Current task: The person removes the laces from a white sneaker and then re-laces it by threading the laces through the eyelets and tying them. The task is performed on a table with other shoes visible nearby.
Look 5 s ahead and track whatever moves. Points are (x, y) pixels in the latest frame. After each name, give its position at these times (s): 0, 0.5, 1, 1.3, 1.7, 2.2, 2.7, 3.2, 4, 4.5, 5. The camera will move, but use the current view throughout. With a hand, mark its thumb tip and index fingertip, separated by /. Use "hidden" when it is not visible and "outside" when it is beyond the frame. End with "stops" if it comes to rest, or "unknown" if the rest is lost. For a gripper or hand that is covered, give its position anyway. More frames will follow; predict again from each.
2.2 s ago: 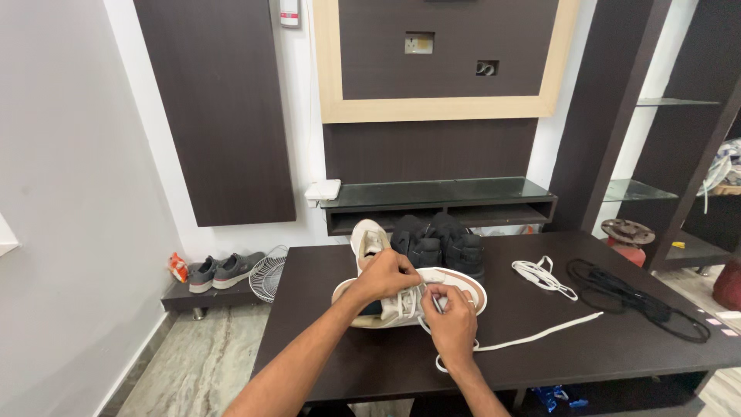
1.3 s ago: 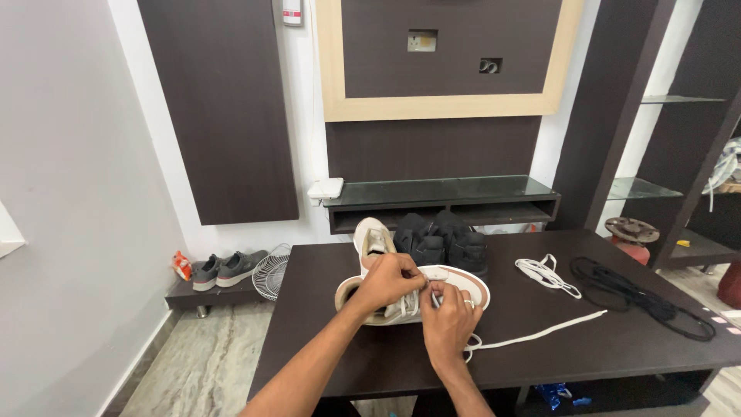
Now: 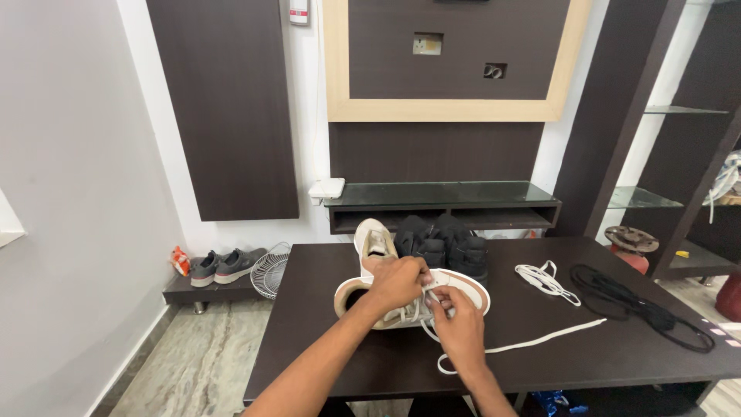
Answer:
left hand: (425, 277)/(423, 275) (423, 263)/(421, 268) (432, 289)/(427, 284) (432, 284)/(426, 282) (425, 225)/(425, 225) (412, 248)/(403, 243) (435, 288)/(420, 286) (430, 285)/(423, 280) (415, 254)/(402, 234) (420, 329)/(401, 284) (417, 330)/(398, 287)
right hand: (431, 298)/(437, 291) (443, 299)/(442, 278) (458, 300)/(442, 279) (458, 300)/(442, 280) (460, 301)/(443, 280) (460, 301)/(443, 279) (458, 299)/(443, 279) (448, 299)/(443, 278) (449, 299)/(443, 280) (447, 299)/(445, 278) (426, 285)/(432, 281)

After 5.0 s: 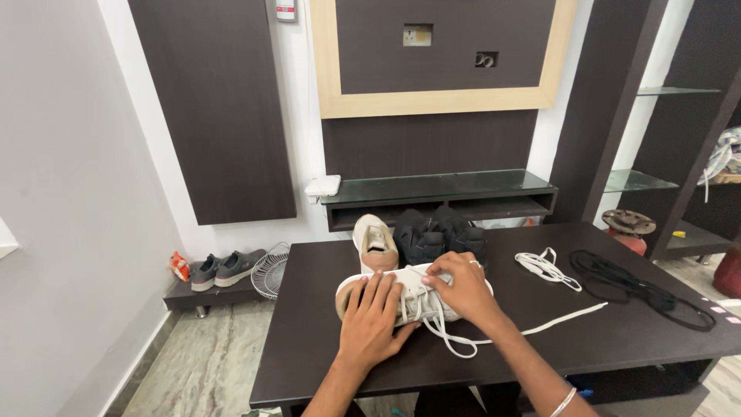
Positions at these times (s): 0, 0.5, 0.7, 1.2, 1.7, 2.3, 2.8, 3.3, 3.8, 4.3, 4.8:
right hand: (425, 280)/(431, 275) (466, 223)/(469, 220) (472, 239)/(473, 233) (436, 281)/(432, 279) (465, 221)/(462, 224) (455, 239)/(455, 234) (434, 280)/(430, 275) (445, 272)/(441, 272) (435, 275)/(427, 269) (442, 267)/(439, 269) (467, 254)/(467, 251)

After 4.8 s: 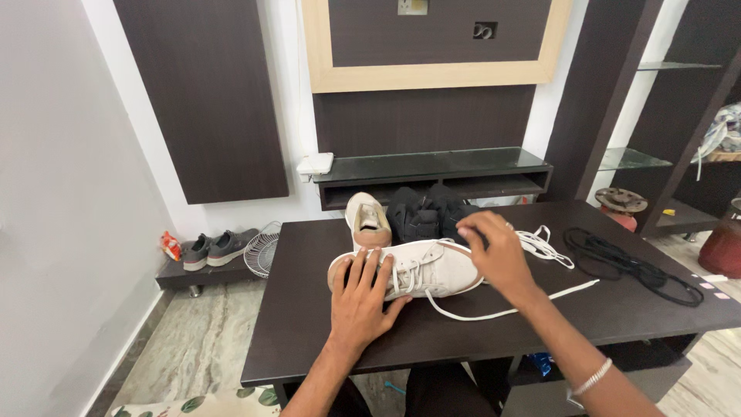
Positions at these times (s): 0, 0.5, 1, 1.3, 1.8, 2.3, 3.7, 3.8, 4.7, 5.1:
right hand: (463, 231)/(463, 228) (426, 296)/(436, 294) (432, 301)/(440, 301) (434, 308)/(442, 304) (429, 301)/(435, 294) (436, 301)/(433, 293) (434, 249)/(428, 249) (435, 247)/(429, 246) (487, 279)/(489, 278) (502, 283)/(499, 278)

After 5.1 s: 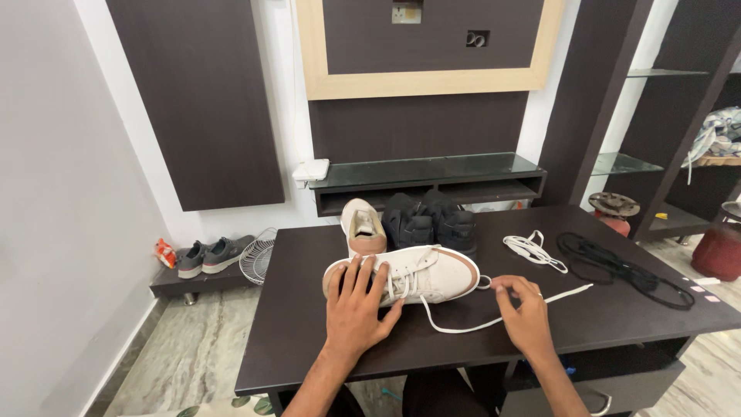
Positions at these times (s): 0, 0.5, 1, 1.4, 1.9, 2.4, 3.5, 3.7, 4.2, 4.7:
right hand: (497, 289)/(494, 284) (494, 285)/(491, 278) (448, 254)/(434, 240) (453, 249)/(452, 247) (513, 253)/(517, 247) (530, 259)/(543, 273) (455, 222)/(446, 229) (450, 235)/(469, 221) (421, 310)/(415, 301) (449, 276)/(446, 272)

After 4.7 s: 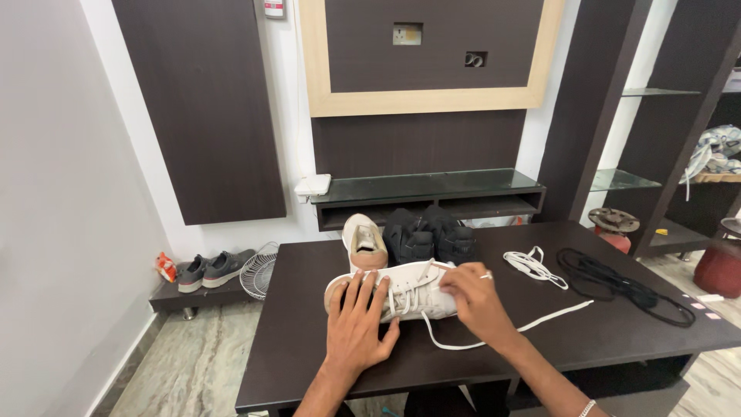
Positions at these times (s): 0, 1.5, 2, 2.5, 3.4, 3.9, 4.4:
left hand: (395, 320)/(383, 279) (427, 321)/(422, 301) (421, 319)/(423, 306) (422, 316)/(424, 306) (422, 312)/(424, 305) stops
right hand: (449, 290)/(445, 287) (457, 290)/(454, 287) (458, 293)/(451, 288) (445, 297)/(435, 295) (437, 300)/(431, 301) (446, 301)/(431, 300) (444, 306)/(421, 283)

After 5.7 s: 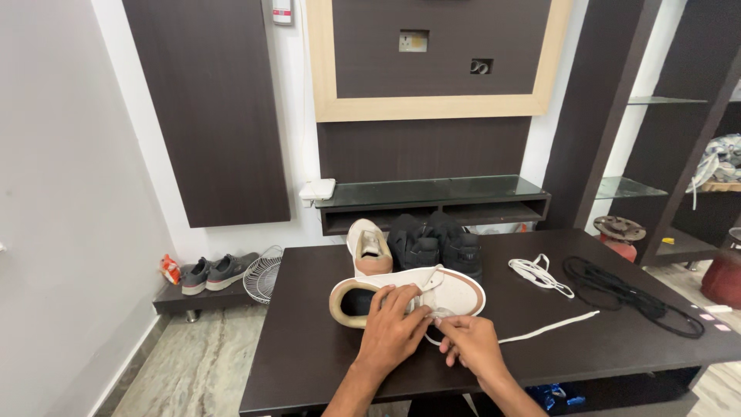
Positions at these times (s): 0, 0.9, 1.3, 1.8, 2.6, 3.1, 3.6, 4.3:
left hand: (427, 322)/(426, 311) (428, 321)/(425, 305) (413, 310)/(407, 286) (413, 309)/(410, 294) (418, 313)/(412, 293) stops
right hand: (438, 322)/(436, 330) (490, 315)/(487, 315) (476, 286)/(464, 284) (470, 294)/(456, 285) (493, 277)/(484, 275) (458, 275)/(456, 268) (462, 266)/(453, 254) (436, 328)/(444, 331)

